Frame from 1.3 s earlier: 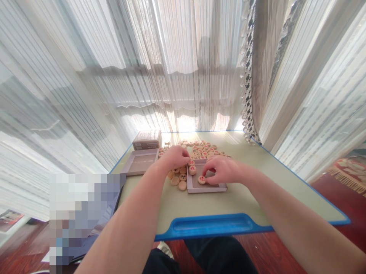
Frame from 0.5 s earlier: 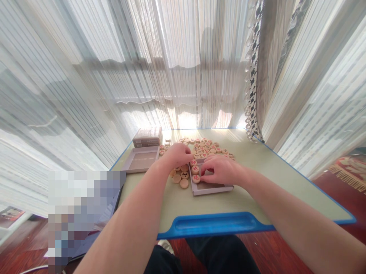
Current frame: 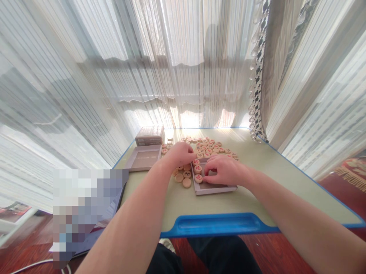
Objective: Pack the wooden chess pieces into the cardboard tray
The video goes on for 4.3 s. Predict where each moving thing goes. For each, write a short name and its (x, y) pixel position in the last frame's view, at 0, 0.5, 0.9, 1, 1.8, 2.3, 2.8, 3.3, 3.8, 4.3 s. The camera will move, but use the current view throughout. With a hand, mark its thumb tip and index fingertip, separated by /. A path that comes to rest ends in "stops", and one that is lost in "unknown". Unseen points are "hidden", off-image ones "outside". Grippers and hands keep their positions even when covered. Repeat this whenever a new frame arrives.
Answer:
left hand: (192, 156)/(189, 161) (192, 156)/(191, 161) (192, 157)/(191, 162) (192, 157)/(191, 162) (194, 152)/(193, 155) (196, 149)/(194, 150) (197, 146)/(193, 152) (184, 142)/(188, 143) (172, 148)/(179, 143) (167, 144)/(172, 139)
right hand: (205, 178)/(208, 179) (206, 173)/(201, 177) (206, 173)/(201, 176) (206, 172)/(202, 176) (219, 150)/(214, 150) (217, 150)/(214, 151) (215, 148)/(212, 148) (219, 147)/(213, 148) (215, 152)/(215, 156) (217, 152)/(214, 151)

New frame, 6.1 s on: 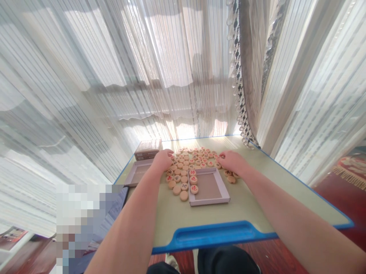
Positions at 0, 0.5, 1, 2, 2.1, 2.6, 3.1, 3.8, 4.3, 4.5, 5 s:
round wooden chess piece with red character: hidden hidden hidden hidden hidden hidden (224, 166) (211, 166) (205, 184) (205, 189) (206, 193)
left hand: (169, 162)/(173, 154) (188, 163)/(192, 163) (189, 162)/(190, 165) (187, 161)/(190, 164) (189, 161)/(189, 166) (186, 160)/(189, 159) (188, 161)/(192, 160) (187, 165)/(191, 166) (189, 167)/(193, 171) stops
right hand: (220, 159)/(220, 157) (217, 159)/(215, 159) (224, 159)/(221, 160) (231, 181)/(232, 179) (230, 178)/(230, 178) (224, 175)/(216, 169) (225, 167)/(224, 166) (214, 166)/(213, 162) (209, 182)/(203, 181) (213, 186)/(209, 187) (209, 196)/(205, 192)

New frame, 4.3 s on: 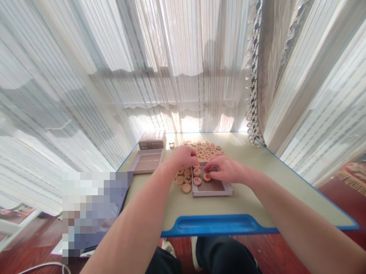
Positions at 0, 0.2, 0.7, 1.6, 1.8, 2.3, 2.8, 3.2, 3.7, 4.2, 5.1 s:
round wooden chess piece with red character: (207, 177) (207, 181) (207, 183) (197, 178) (196, 178) (196, 179) (201, 178) stops
right hand: (211, 174)/(205, 173) (215, 178)/(211, 179) (211, 187)/(207, 183) (201, 184)/(200, 178) (199, 184)/(199, 179) (200, 183)/(200, 183) (203, 175)/(201, 173) (213, 164)/(208, 163) (214, 164)/(210, 165) (208, 159)/(206, 162) (215, 157)/(215, 158)

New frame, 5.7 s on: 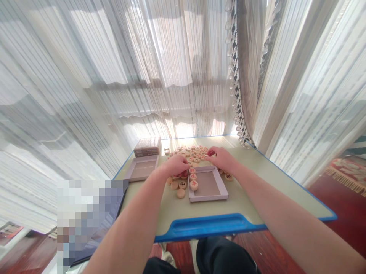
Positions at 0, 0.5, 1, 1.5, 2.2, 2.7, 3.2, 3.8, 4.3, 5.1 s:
round wooden chess piece with red character: (208, 158) (201, 169) (200, 178) (200, 182) (195, 184) (193, 185) (192, 186) (191, 186) (194, 187) (194, 187)
right hand: (207, 157)/(208, 156) (203, 170)/(204, 169) (206, 179)/(203, 177) (207, 184)/(205, 183) (201, 183)/(202, 184) (200, 186)/(201, 186) (199, 185)/(201, 187) (199, 186)/(202, 186) (200, 186)/(202, 186) (207, 169)/(203, 166)

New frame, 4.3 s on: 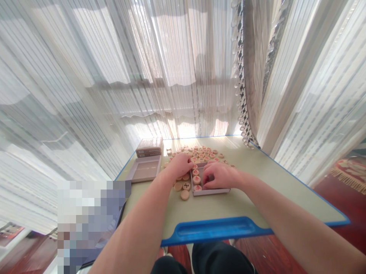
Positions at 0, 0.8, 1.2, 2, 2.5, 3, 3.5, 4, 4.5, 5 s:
right hand: (205, 187)/(207, 187) (211, 171)/(207, 168) (209, 191)/(210, 182) (205, 190)/(208, 179) (205, 183)/(209, 179) (202, 183)/(209, 179) (204, 181)/(209, 179) (208, 178)/(208, 177) (204, 174)/(207, 175) (207, 168)/(208, 170)

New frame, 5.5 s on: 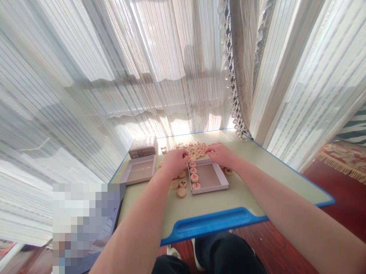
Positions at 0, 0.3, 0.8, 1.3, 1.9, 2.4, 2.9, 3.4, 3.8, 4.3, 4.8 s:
left hand: (186, 158)/(188, 159) (185, 159)/(192, 160) (182, 156)/(188, 151) (178, 160)/(185, 156) (179, 161)/(186, 158) (181, 159)/(187, 158) (183, 153)/(188, 157) (170, 137)/(183, 148) (173, 139)/(184, 148) (186, 148)/(184, 146) (181, 157)/(185, 157)
right hand: (209, 153)/(205, 156) (211, 153)/(205, 155) (206, 155)/(201, 154) (217, 150)/(209, 144) (214, 151)/(210, 153) (209, 156)/(209, 156) (209, 154)/(208, 155) (215, 153)/(217, 157) (212, 150)/(209, 150) (207, 151)/(207, 147) (208, 152)/(206, 152)

